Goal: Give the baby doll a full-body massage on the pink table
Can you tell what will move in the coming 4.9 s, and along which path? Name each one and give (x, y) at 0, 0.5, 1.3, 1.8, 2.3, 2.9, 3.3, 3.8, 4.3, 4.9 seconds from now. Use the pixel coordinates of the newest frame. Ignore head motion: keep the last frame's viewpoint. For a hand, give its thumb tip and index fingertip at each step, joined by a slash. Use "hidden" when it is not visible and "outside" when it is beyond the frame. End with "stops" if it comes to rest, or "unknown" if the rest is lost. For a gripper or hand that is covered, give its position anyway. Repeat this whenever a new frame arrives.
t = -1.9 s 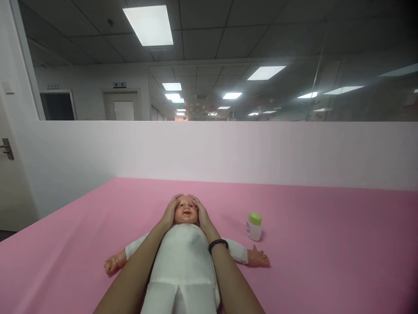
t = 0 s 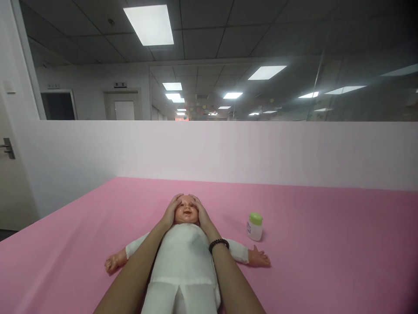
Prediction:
left hand: (181, 199)/(183, 195) (182, 202)/(183, 193) (186, 220)/(183, 195) (185, 219)/(184, 195) (183, 217)/(184, 195) (187, 221)/(184, 195) (187, 221)/(184, 195) (183, 218)/(184, 195) (185, 218)/(184, 195) (187, 221)/(184, 195)
right hand: (191, 200)/(189, 195) (191, 202)/(190, 192) (188, 222)/(192, 193) (191, 219)/(190, 195) (192, 217)/(189, 195) (191, 208)/(188, 199) (190, 211)/(187, 198) (191, 217)/(190, 194) stops

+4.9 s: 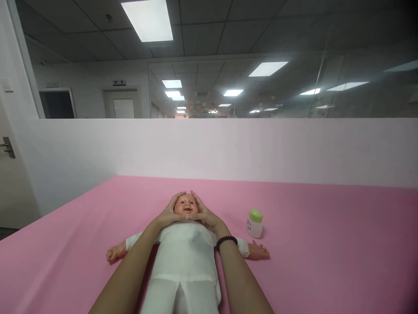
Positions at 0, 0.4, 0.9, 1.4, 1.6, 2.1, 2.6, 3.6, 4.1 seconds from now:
right hand: (190, 217)/(192, 192) (191, 217)/(191, 192) (191, 216)/(191, 192) (190, 217)/(192, 191) (191, 216)/(192, 192) (191, 216)/(191, 192) (191, 215)/(190, 193) (193, 202)/(188, 199) unknown

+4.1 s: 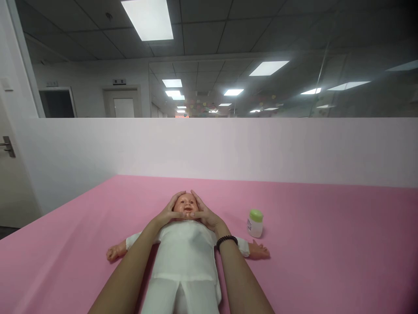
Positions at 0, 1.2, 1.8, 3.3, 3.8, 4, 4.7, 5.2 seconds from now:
left hand: (186, 214)/(185, 192) (186, 215)/(185, 192) (188, 217)/(185, 193) (186, 216)/(185, 193) (182, 215)/(185, 193) (181, 214)/(185, 193) (180, 202)/(184, 192) (178, 197)/(183, 195)

